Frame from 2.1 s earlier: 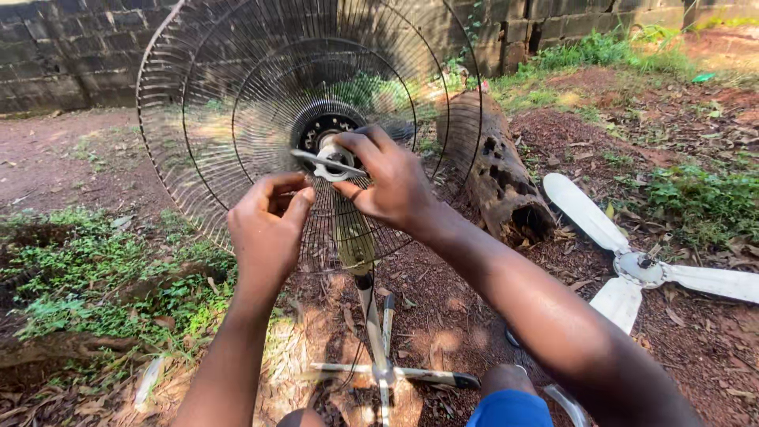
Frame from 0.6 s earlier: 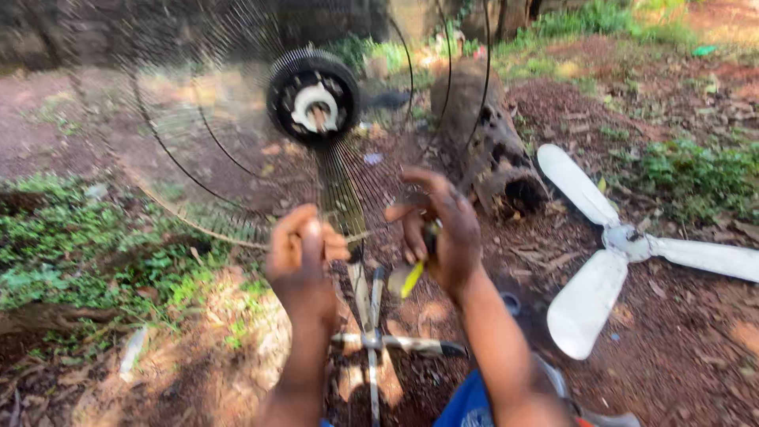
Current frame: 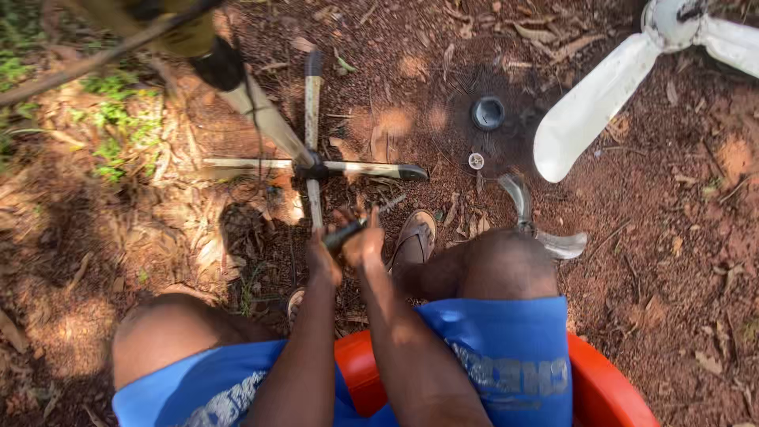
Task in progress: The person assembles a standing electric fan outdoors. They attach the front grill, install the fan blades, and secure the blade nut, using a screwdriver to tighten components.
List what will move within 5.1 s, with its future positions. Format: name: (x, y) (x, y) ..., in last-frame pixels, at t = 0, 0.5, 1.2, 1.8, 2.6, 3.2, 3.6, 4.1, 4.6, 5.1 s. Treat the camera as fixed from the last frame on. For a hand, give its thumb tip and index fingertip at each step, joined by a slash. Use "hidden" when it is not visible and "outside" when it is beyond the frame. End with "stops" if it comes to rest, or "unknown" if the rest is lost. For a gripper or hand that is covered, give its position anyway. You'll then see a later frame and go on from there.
screwdriver with black and yellow handle: (355, 227) (355, 227) (377, 253) stops
left hand: (314, 223)/(327, 223) (302, 242)/(328, 237) (264, 205)/(296, 180) unknown
right hand: (380, 196)/(353, 195) (384, 218)/(349, 212) (409, 173)/(365, 150) unknown

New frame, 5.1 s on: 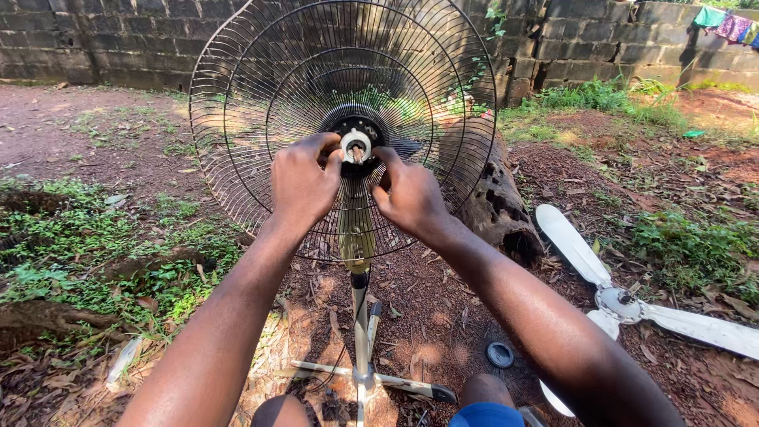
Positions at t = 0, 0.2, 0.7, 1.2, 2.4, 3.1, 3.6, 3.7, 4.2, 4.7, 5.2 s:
left hand: (335, 153)/(336, 141) (332, 158)/(345, 129) (349, 196)/(335, 153) (332, 163)/(348, 126) (330, 186)/(324, 159) (332, 164)/(354, 124) (336, 183)/(316, 154) (337, 173)/(320, 133) (335, 180)/(324, 155) (341, 161)/(351, 122) (340, 187)/(327, 161)
right hand: (376, 186)/(380, 146) (366, 201)/(367, 166) (380, 183)/(380, 126) (352, 210)/(356, 169) (378, 175)/(371, 125) (364, 191)/(367, 168) (366, 183)/(364, 136) (364, 189)/(370, 147) (377, 171)/(370, 117) (352, 197)/(355, 164) (368, 166)/(356, 123)

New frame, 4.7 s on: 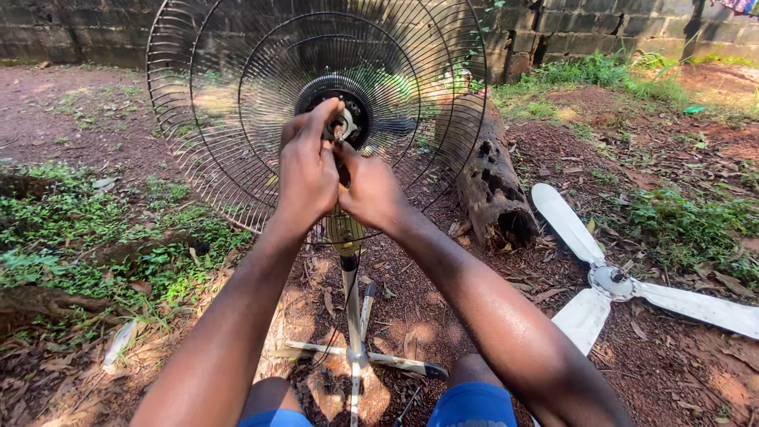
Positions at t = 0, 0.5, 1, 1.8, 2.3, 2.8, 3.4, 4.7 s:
white plastic grill lock nut: (338, 125) (330, 127) (339, 124) (338, 131) (325, 133) (340, 122) (333, 133) (339, 137)
left hand: (320, 142)/(329, 101) (322, 170)/(308, 143) (323, 153)/(318, 106) (326, 162)/(325, 114) (315, 174)/(302, 139) (316, 162)/(320, 113) (308, 161)/(309, 135) (317, 149)/(314, 139)
right hand: (334, 179)/(336, 145) (348, 147)/(334, 101) (347, 164)/(353, 145) (345, 165)/(354, 143) (342, 150)/(341, 113) (336, 159)/(354, 132) (352, 146)/(341, 111) (353, 154)/(345, 117)

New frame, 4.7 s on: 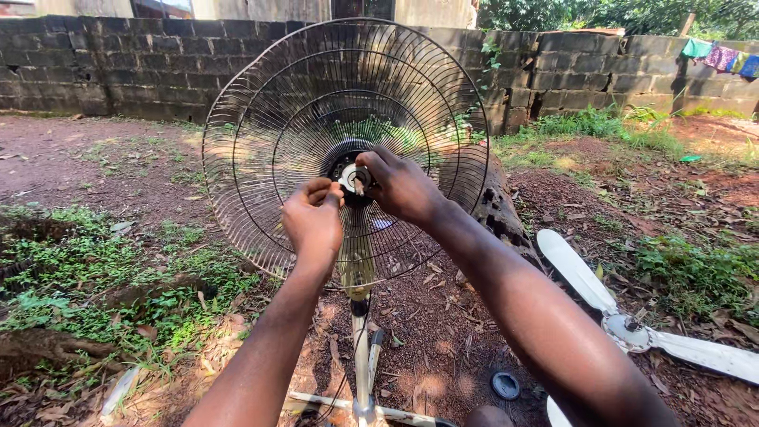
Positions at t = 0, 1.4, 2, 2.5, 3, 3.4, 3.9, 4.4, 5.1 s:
left hand: (334, 190)/(331, 180) (341, 195)/(332, 163) (348, 189)/(343, 159) (333, 182)/(329, 165) (337, 187)/(338, 163) (344, 194)/(344, 151) (334, 186)/(348, 158) (344, 183)/(350, 153) (348, 185)/(335, 154)
right hand: (367, 195)/(361, 161) (363, 191)/(373, 160) (359, 186)/(362, 149) (359, 200)/(377, 182) (358, 187)/(370, 164) (370, 187)/(381, 162) (360, 181)/(370, 157) (356, 187)/(378, 164) (361, 187)/(372, 166)

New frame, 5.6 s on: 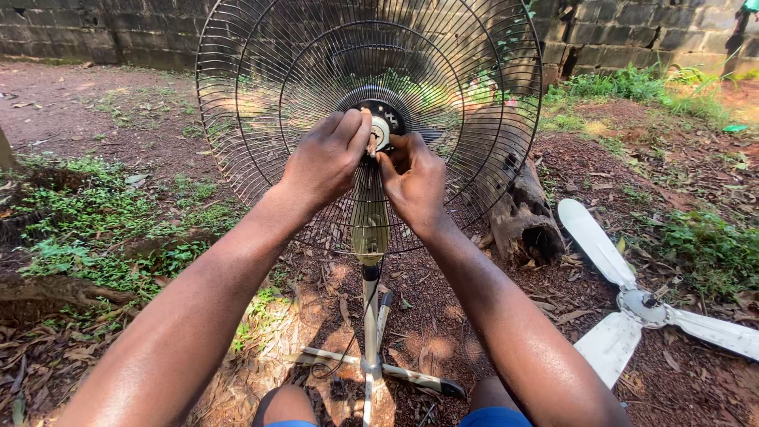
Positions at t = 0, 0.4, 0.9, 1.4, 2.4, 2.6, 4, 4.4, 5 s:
left hand: (345, 152)/(363, 111) (352, 149)/(368, 108) (349, 166)/(354, 126) (317, 334)/(338, 321) (334, 329)/(364, 309) (330, 338)/(362, 316) (419, 333)/(443, 339) (433, 358)/(454, 367) (446, 365)/(461, 384)
right hand: (380, 155)/(389, 144) (378, 159)/(389, 143) (379, 177)/(389, 152) (451, 312)/(420, 311) (463, 303)/(423, 294) (468, 308)/(428, 299) (568, 377)/(540, 374) (566, 426)/(537, 420) (543, 415)/(517, 413)

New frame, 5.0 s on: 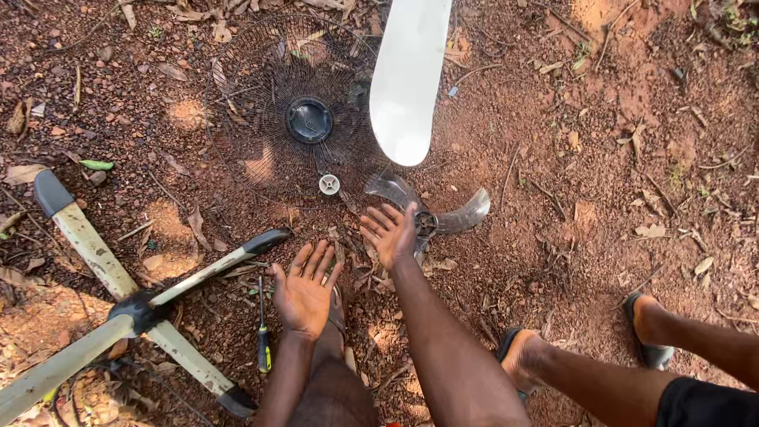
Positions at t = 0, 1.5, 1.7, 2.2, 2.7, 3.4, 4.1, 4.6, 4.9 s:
clear plastic three-blade fan propeller: (422, 223) outside hidden hidden hidden hidden hidden hidden hidden
left hand: (273, 263)/(310, 242) outside unknown
right hand: (416, 201)/(386, 203) outside unknown

